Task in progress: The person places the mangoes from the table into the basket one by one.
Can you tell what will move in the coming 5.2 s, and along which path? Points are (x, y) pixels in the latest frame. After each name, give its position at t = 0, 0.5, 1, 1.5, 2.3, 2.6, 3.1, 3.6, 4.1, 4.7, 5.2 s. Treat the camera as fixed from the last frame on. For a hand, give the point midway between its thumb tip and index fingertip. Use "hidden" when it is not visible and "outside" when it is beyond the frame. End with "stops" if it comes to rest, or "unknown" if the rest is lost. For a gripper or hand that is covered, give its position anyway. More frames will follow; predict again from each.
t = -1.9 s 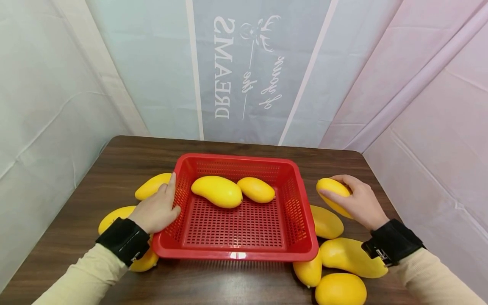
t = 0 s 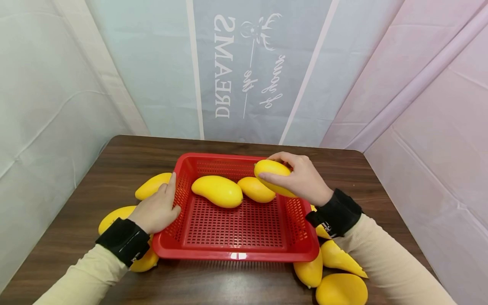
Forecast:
small yellow mango: (276, 178) (258, 186) (253, 192) (254, 196) (256, 198) (256, 200) (256, 202) (258, 206) (265, 219) stops
right hand: (268, 170) (249, 180) (245, 186) (247, 192) (249, 196) (249, 198) (248, 201) (248, 204) (253, 207) (253, 207) (251, 204)

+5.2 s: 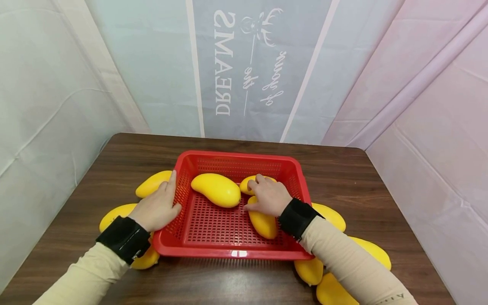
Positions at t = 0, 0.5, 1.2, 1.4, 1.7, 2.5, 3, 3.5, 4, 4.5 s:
large yellow mango: (326, 218) (326, 218) (326, 218) (326, 218) (326, 218) (325, 222) (325, 221) (325, 210) (326, 194) (327, 184)
right hand: (251, 202) (258, 191) (306, 193) (314, 195) (317, 201) (312, 215) (311, 215) (313, 205) (323, 190) (327, 179)

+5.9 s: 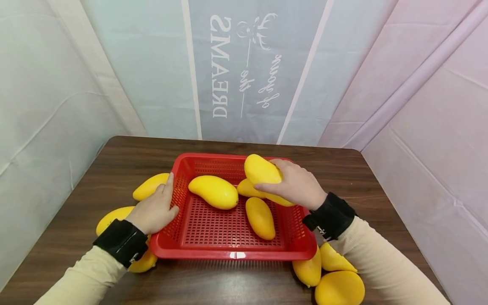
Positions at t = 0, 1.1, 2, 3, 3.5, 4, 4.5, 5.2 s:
large yellow mango: (268, 180) (238, 202) (218, 207) (209, 211) (210, 212) (214, 214) (218, 213) (220, 213)
right hand: (265, 175) (232, 202) (216, 209) (206, 212) (206, 213) (210, 215) (213, 215) (214, 216)

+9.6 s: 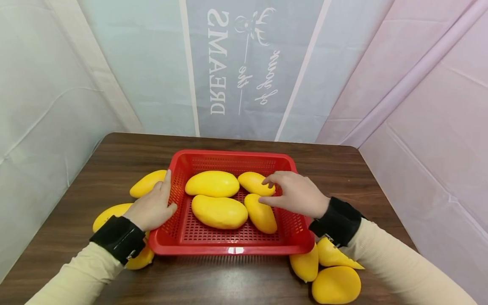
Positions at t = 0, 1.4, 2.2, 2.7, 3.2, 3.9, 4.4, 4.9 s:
large yellow mango: (338, 256) (338, 256) (349, 254) (348, 253) (347, 252) (345, 250) (344, 248) (342, 242)
right hand: (265, 196) (330, 236) (332, 250) (332, 249) (332, 249) (332, 248) (332, 246) (334, 240)

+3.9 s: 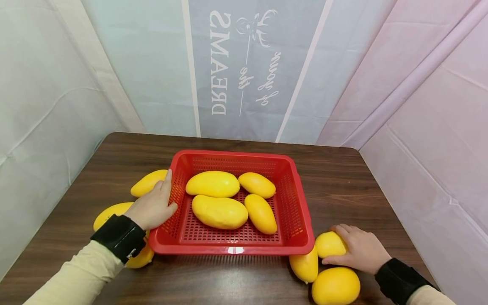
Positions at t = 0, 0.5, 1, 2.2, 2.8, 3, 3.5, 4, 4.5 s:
large yellow mango: (344, 249) (343, 248) (342, 241) (333, 207) (304, 206) (294, 208) (275, 214) (267, 220) (263, 227)
right hand: (332, 249) (332, 247) (334, 241) (325, 207) (295, 207) (286, 209) (267, 215) (256, 223) (252, 228)

